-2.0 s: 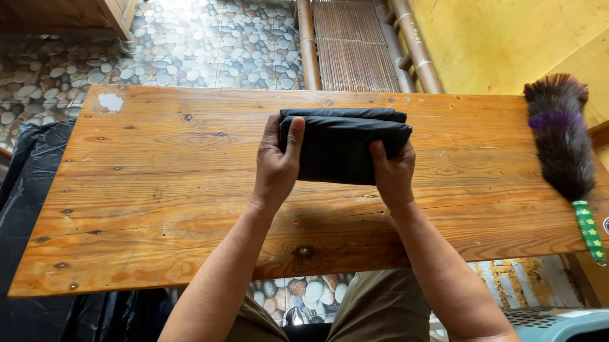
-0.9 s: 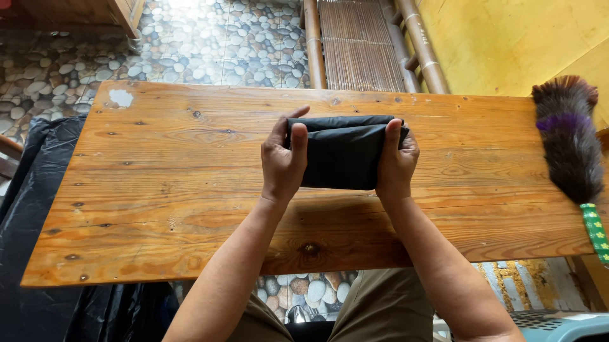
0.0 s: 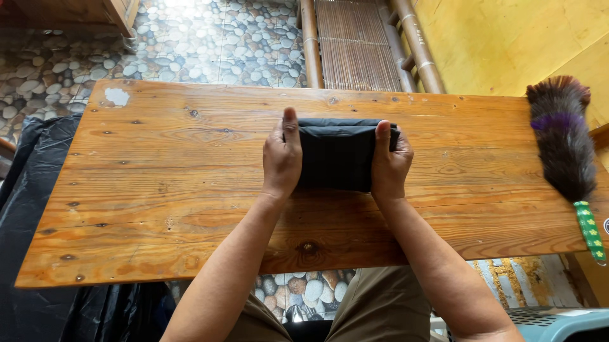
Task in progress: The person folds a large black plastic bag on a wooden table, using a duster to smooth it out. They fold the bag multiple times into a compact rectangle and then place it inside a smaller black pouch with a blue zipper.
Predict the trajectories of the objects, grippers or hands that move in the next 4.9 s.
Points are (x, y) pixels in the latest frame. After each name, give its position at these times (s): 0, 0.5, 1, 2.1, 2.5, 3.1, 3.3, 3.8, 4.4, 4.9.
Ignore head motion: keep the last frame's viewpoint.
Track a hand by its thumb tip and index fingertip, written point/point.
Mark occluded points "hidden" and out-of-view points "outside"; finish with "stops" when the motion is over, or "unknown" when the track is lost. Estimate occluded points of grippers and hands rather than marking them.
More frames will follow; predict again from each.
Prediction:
folded black plastic bag: (336, 155) (328, 154) (325, 160) (354, 140) (357, 136) (358, 140) (359, 148) (350, 171) (339, 178) (323, 170)
left hand: (287, 109)/(297, 123) (281, 112)/(285, 142) (306, 119)/(301, 140) (339, 147)/(323, 142) (346, 147)/(340, 137) (332, 136)/(335, 143) (340, 143)/(322, 125) (345, 151)/(334, 146) (332, 135)/(323, 142) (308, 129)/(287, 132)
right hand: (386, 121)/(381, 143) (366, 124)/(389, 100) (307, 152)/(325, 128) (379, 109)/(374, 121) (387, 95)/(378, 121) (387, 94)/(375, 120) (378, 98)/(372, 121) (357, 121)/(359, 139) (339, 128)/(346, 143) (309, 117)/(319, 140)

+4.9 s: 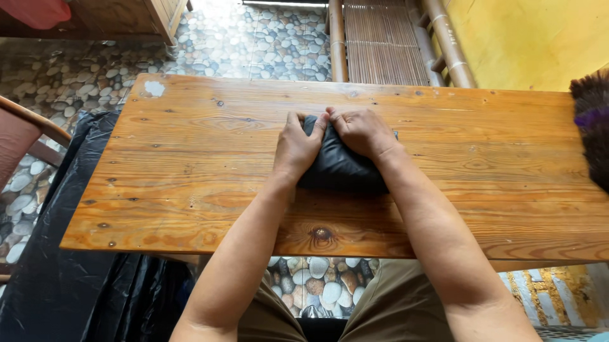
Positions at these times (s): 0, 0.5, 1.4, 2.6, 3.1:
folded black plastic bag: (343, 160) (347, 162) (343, 147) (329, 153) (334, 155)
left hand: (328, 116)/(308, 121) (349, 131)/(327, 122) (330, 109)/(320, 121) (302, 99)/(279, 86) (323, 130)/(307, 114)
right hand: (330, 106)/(339, 131) (329, 114)/(334, 128) (364, 106)/(398, 88) (320, 130)/(321, 113) (323, 132)/(322, 117)

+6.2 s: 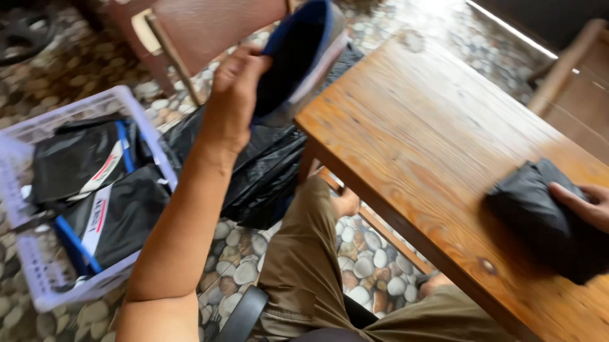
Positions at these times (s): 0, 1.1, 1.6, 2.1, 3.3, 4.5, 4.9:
folded black plastic bag: (546, 219) outside outside outside outside outside outside
black pouch with blue zipper: (297, 65) (430, 188) (599, 202) (494, 196) (552, 184) (569, 162) outside
left hand: (266, 58)/(268, 58) (472, 171)/(468, 156) outside (586, 254)/(558, 206) outside outside outside
right hand: (552, 185)/(558, 211) outside outside outside outside outside outside

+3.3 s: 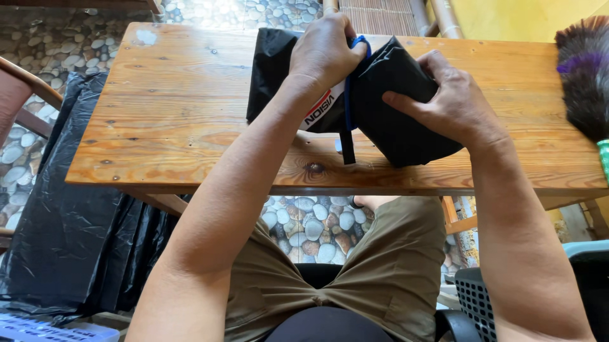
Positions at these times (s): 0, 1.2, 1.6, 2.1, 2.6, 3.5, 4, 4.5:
folded black plastic bag: (402, 106) (385, 129) (390, 139) (364, 116) (355, 120) hidden hidden hidden
black pouch with blue zipper: (297, 82) (281, 59) (303, 50) (369, 47) (371, 52) (362, 86) (364, 92) (362, 93)
left hand: (367, 44)/(354, 43) (340, 72)/(347, 75) (385, 92)/(385, 55) (341, 87)/(335, 57) (345, 97)/(336, 68) (342, 132)/(335, 76) (354, 112)/(337, 78) (349, 111)/(330, 81)
right hand: (388, 98)/(408, 80) (361, 107)/(363, 52) (379, 98)/(380, 69) (391, 82)/(415, 60) (383, 98)/(402, 71) (372, 138)/(386, 88) (368, 118)/(386, 86) (366, 116)/(383, 84)

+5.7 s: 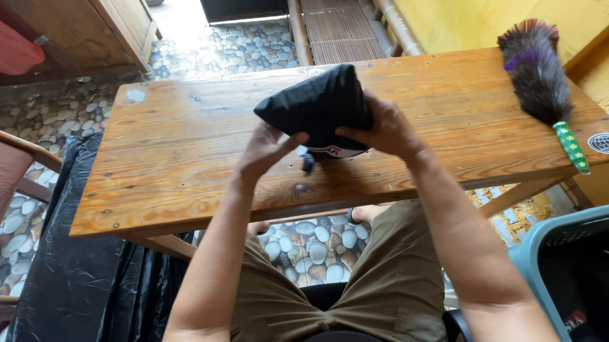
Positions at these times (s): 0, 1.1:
black pouch with blue zipper: (322, 110) (303, 113)
left hand: (312, 139)/(299, 105) (296, 140)/(283, 131)
right hand: (333, 136)/(350, 108) (347, 137)/(341, 63)

